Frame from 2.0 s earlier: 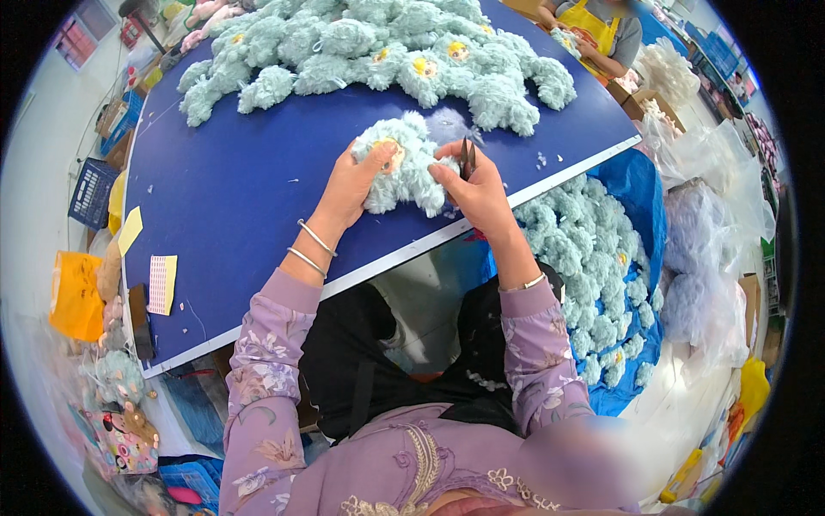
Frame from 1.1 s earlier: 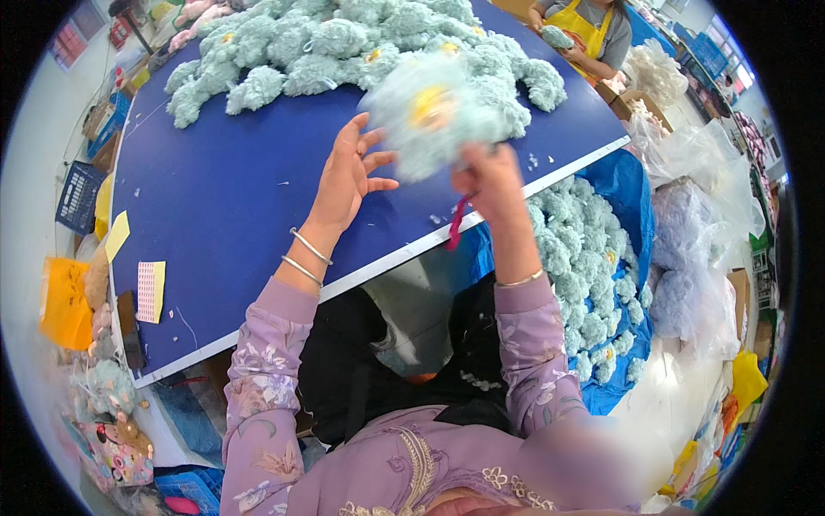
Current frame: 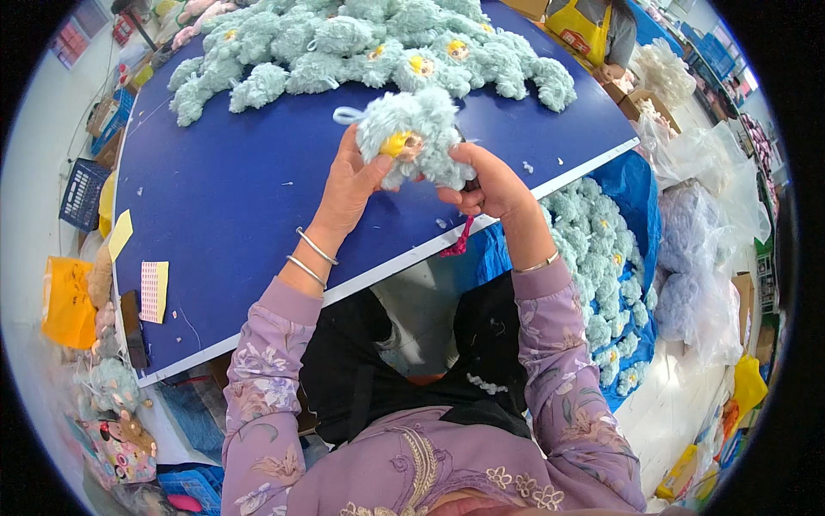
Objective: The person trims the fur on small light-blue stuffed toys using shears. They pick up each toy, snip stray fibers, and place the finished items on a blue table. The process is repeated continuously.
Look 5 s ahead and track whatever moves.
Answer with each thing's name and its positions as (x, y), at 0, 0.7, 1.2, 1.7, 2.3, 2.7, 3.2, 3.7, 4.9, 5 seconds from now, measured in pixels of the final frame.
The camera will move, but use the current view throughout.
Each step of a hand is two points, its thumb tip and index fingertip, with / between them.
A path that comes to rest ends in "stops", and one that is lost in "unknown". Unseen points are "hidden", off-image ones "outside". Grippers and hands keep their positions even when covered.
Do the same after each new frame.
small black shears with pink cord: (469, 181) (440, 139) (454, 134) (470, 126) (450, 132) (447, 143) (452, 138) (501, 129) (443, 144) (442, 143)
light-blue plush toy: (412, 137) (383, 156) (394, 147) (665, 283) hidden hidden hidden hidden hidden hidden
light-blue plush toy: (314, 74) (314, 74) (314, 74) (323, 67) (343, 130) (388, 146) (390, 151) hidden hidden hidden
light-blue plush toy: (259, 86) (259, 86) (259, 86) (259, 86) (259, 86) (259, 86) (259, 86) (250, 89) (383, 154) (382, 154)
left hand: (386, 152)/(377, 120) (357, 132)/(387, 130) (349, 128)/(393, 138) (342, 72)/(324, 50) (312, 108)/(336, 105) (352, 125)/(373, 125) (363, 130)/(393, 128) (292, 74)/(270, 58) (361, 129)/(378, 125) (358, 129)/(376, 124)
right hand: (450, 150)/(428, 177) (423, 133)/(411, 158) (441, 129)/(425, 146) (455, 116)/(443, 135) (432, 128)/(426, 142) (416, 145)/(417, 149) (431, 134)/(416, 151) (506, 102)/(472, 109) (412, 150)/(415, 158) (412, 149)/(414, 157)

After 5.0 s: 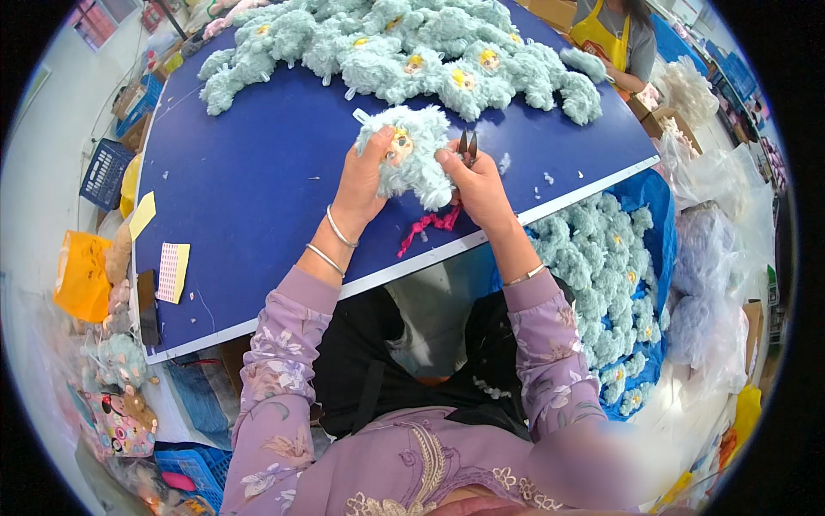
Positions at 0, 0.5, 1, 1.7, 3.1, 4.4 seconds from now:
small black shears with pink cord: (468, 148) (454, 147) (522, 132) (480, 145) (467, 141) (564, 106)
light-blue plush toy: (410, 155) (416, 156) (742, 247) hidden hidden hidden
light-blue plush toy: (409, 74) (409, 74) (420, 69) (440, 172) (388, 135) hidden
left hand: (389, 129)/(406, 126) (381, 126)/(410, 129) (420, 71)/(403, 40) (441, 177)/(420, 137) (365, 117)/(383, 120) (389, 121)/(413, 130)
right hand: (439, 152)/(441, 161) (425, 172)/(427, 159) (518, 124)/(488, 125) (450, 155)/(456, 146) (448, 149)/(439, 163) (549, 101)/(545, 91)

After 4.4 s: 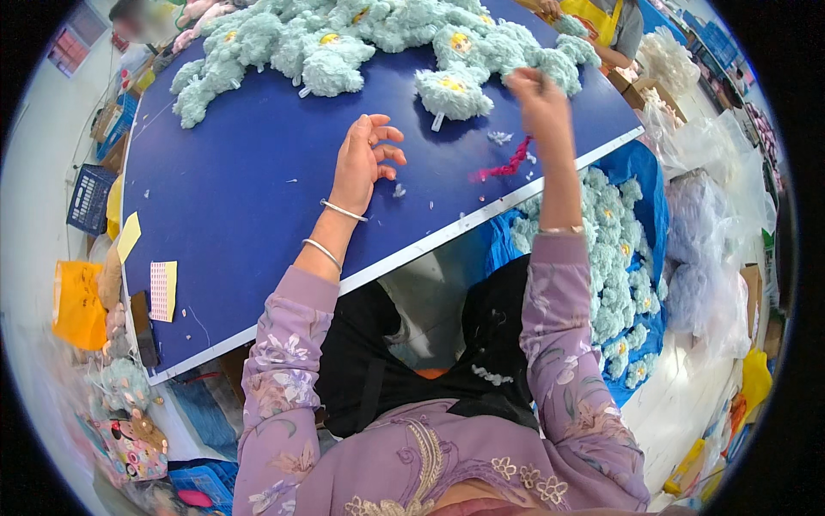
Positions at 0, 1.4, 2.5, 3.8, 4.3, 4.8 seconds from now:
small black shears with pink cord: (539, 83) (450, 130) (444, 121) (433, 128) (435, 129) (447, 140)
light-blue plush toy: (452, 94) (389, 142) (370, 133) (390, 155) (387, 161) (383, 146)
left hand: (358, 117)/(385, 123) (355, 121)/(386, 117) (354, 138)/(368, 140) (362, 134)/(389, 133) (361, 133)/(391, 134) (348, 130)/(375, 130)
right hand: (522, 80)/(517, 70) (431, 125)/(420, 141) (440, 120)/(425, 137) (413, 125)/(398, 132) (422, 123)/(399, 135) (455, 113)/(432, 136)

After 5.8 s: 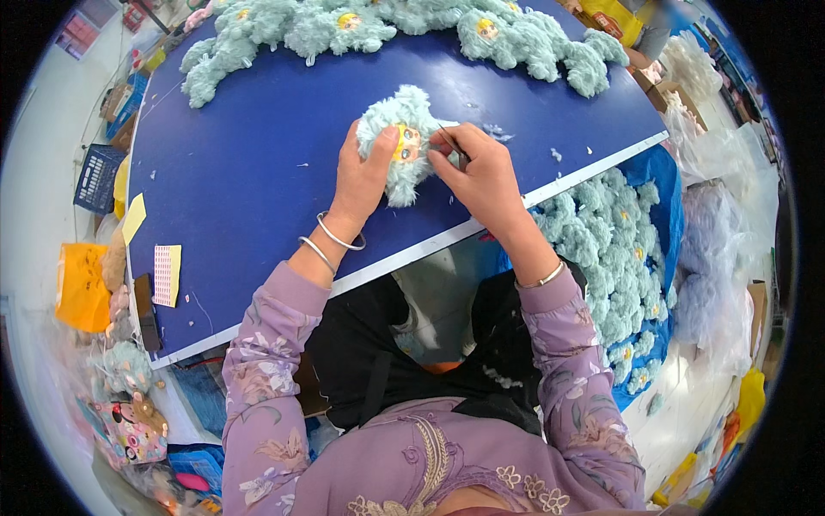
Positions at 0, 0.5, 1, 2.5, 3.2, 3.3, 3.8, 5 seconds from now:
small black shears with pink cord: (455, 146) (448, 151) (463, 145) hidden (510, 155) (511, 159) (493, 139) (486, 152)
light-blue plush toy: (401, 142) (404, 145) (403, 145) (699, 201) hidden hidden hidden hidden
light-blue plush toy: (201, 83) (201, 83) (201, 83) (201, 83) (201, 83) (201, 83) (201, 83) (242, 60)
light-blue plush toy: (339, 30) (339, 30) (339, 30) (339, 30) (339, 30) (339, 30) (416, 134) (396, 120)
light-blue plush toy: hidden hidden hidden hidden hidden hidden (502, 109) (541, 128)
light-blue plush toy: hidden hidden hidden hidden hidden hidden (414, 65) (471, 90)
light-blue plush toy: hidden hidden hidden (213, 31) (245, 24) (264, 18) (351, 40) (374, 48)
light-blue plush toy: hidden hidden hidden hidden (242, 62) (257, 58) (315, 96) (321, 89)
left hand: (391, 128)/(394, 126) (397, 133)/(394, 129) (390, 128)/(395, 126) (510, 74)/(503, 40) (254, 17)/(238, 21) (275, 20)/(253, 23) (372, 47)/(344, 29) (245, 75)/(225, 61)
right hand: (434, 155)/(443, 143) (437, 152)/(441, 143) (444, 146)/(441, 148) (497, 119)/(489, 130) (494, 151)/(486, 170) (492, 153)/(485, 171) (479, 136)/(474, 153) (473, 147)/(466, 160)

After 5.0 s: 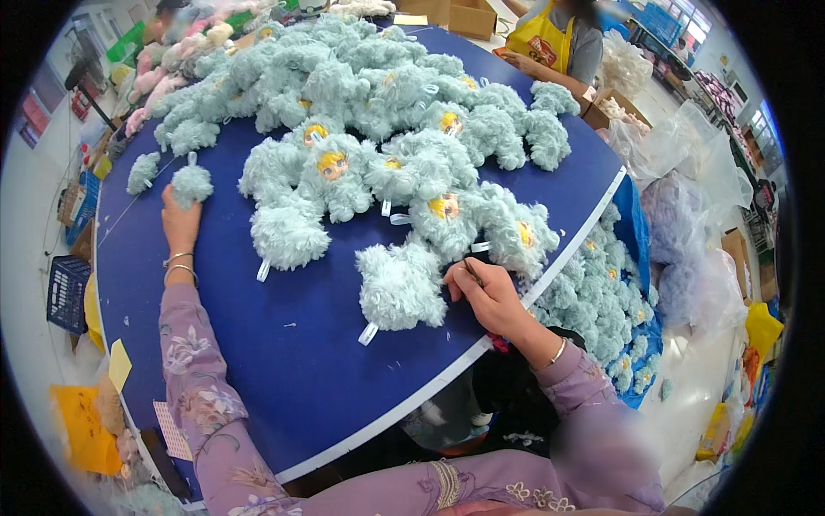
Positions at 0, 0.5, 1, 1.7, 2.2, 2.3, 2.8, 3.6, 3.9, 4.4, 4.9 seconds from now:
small black shears with pink cord: (470, 271) (468, 272) (483, 258) (435, 300) (446, 286) (507, 253) hidden hidden hidden (495, 237) (460, 286)
light-blue plush toy: (191, 183) (287, 256) (437, 270) (406, 261) (430, 263) (421, 266) (468, 304) (456, 310) (453, 299) hidden hidden
light-blue plush toy: (401, 285) (401, 285) (401, 285) (401, 285) (401, 285) (401, 285) (401, 285) (401, 285) (401, 285) (403, 265) (409, 293)
left hand: (196, 197)/(173, 183) (291, 274)/(236, 238) (442, 314)/(416, 282) (419, 295)/(380, 267) (407, 289)/(406, 269) (398, 290)/(413, 278) (442, 322)/(455, 309) (450, 327)/(441, 308) (433, 310)/(424, 291) (397, 278)/(361, 234) (395, 296)/(371, 246)
right hand: (457, 270)/(451, 281) (445, 280)/(437, 275) (454, 265)/(443, 260) (417, 302)/(412, 292) (455, 284)/(445, 281) (473, 264)/(470, 246) (477, 320)/(461, 276) (454, 321)/(438, 287) (456, 303)/(443, 277) (464, 256)/(462, 232) (433, 308)/(424, 267)

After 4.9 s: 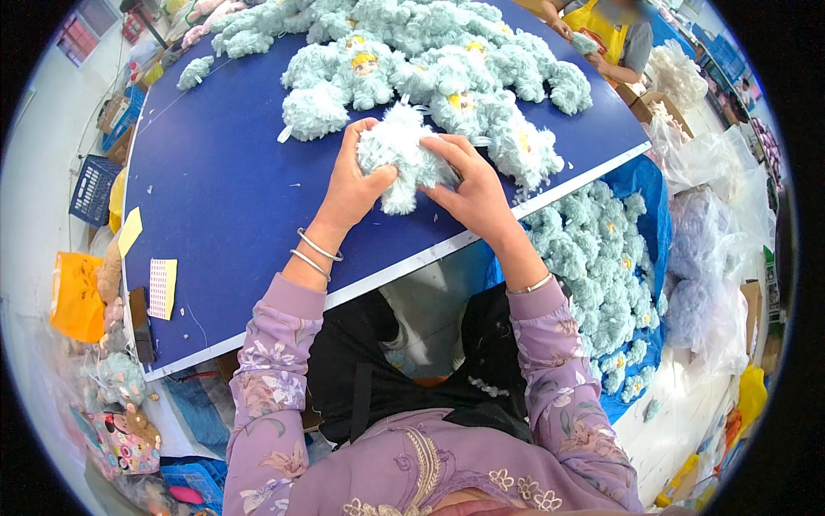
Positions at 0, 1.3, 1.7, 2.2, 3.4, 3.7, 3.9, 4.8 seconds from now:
small black shears with pink cord: (454, 170) hidden hidden (472, 165) hidden hidden hidden (527, 146)
light-blue plush toy: (402, 157) (402, 166) (408, 170) (422, 156) (421, 199) (416, 200) (417, 198) hidden
light-blue plush toy: (525, 150) (525, 150) (525, 150) (525, 150) (525, 150) (525, 150) (525, 150) (485, 137)
left hand: (391, 168)/(380, 125) (390, 149)/(384, 138) (387, 150)/(390, 141) (416, 164)/(409, 148) (425, 169)/(418, 167) (423, 171)/(408, 164) (422, 168)/(408, 161) (396, 153)/(402, 149)
right hand: (426, 189)/(422, 143) (426, 193)/(415, 158) (419, 196)/(410, 164) (424, 185)/(434, 141) (405, 192)/(429, 169) (409, 194)/(438, 175) (410, 192)/(434, 171) (504, 152)/(520, 131)

